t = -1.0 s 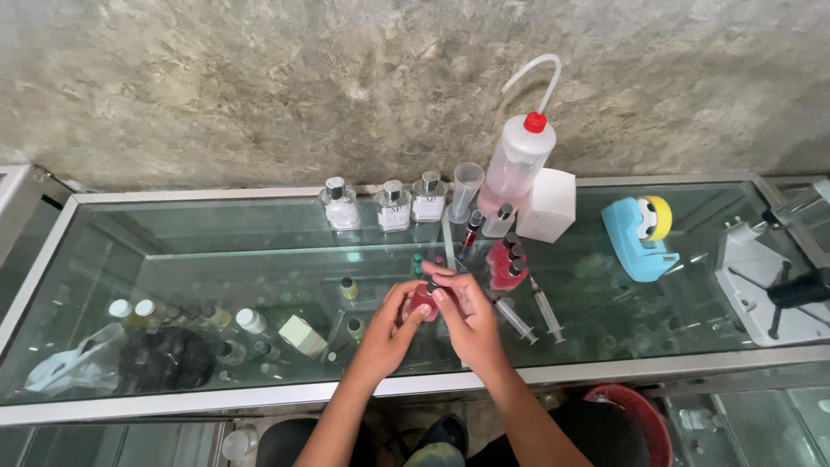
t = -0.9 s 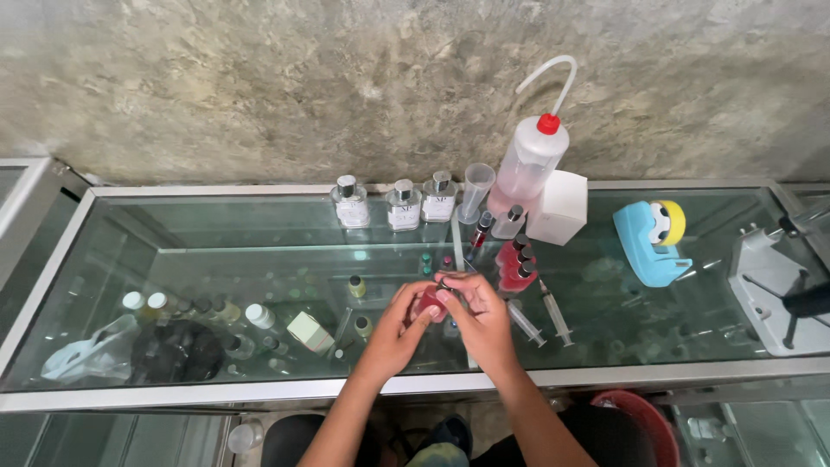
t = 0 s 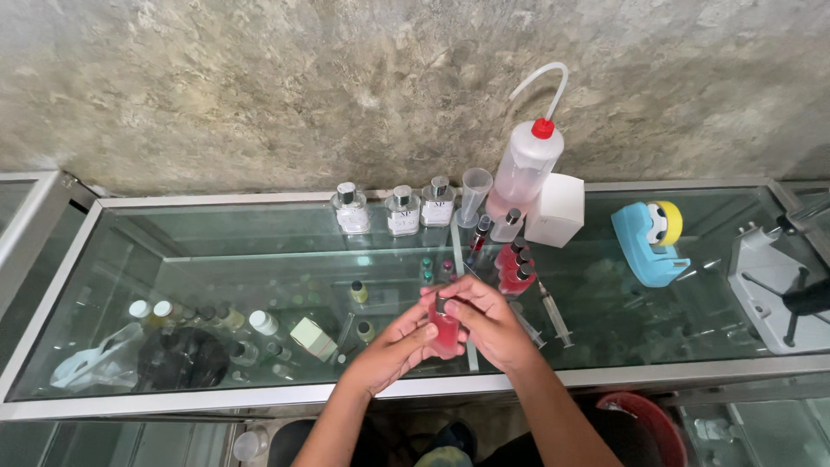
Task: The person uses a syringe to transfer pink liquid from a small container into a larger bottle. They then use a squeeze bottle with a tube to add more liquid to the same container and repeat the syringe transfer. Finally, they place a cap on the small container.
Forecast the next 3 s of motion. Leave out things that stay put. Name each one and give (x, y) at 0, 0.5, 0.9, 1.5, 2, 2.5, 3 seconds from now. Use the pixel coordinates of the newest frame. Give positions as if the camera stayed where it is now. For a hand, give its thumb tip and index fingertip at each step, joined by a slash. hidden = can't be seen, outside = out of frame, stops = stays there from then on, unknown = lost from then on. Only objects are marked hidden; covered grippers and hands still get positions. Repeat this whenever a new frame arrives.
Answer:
small pink perfume bottle: (445, 333) (434, 322) (440, 342) (430, 309) (432, 317) (436, 317) (428, 306)
small black bottle cap: (442, 306) (474, 275) hidden hidden hidden hidden (434, 294)
left hand: (434, 329)/(450, 298) (433, 328)/(439, 308) (430, 338)/(454, 323) (439, 320)/(434, 298) (432, 325)/(435, 310) (439, 325)/(441, 304) (430, 313)/(429, 294)
right hand: (448, 305)/(442, 299) (464, 281)/(463, 268) (446, 313)/(419, 309) (450, 294)/(431, 295) (457, 290)/(445, 291) (446, 305)/(446, 303) (515, 326)/(518, 308)

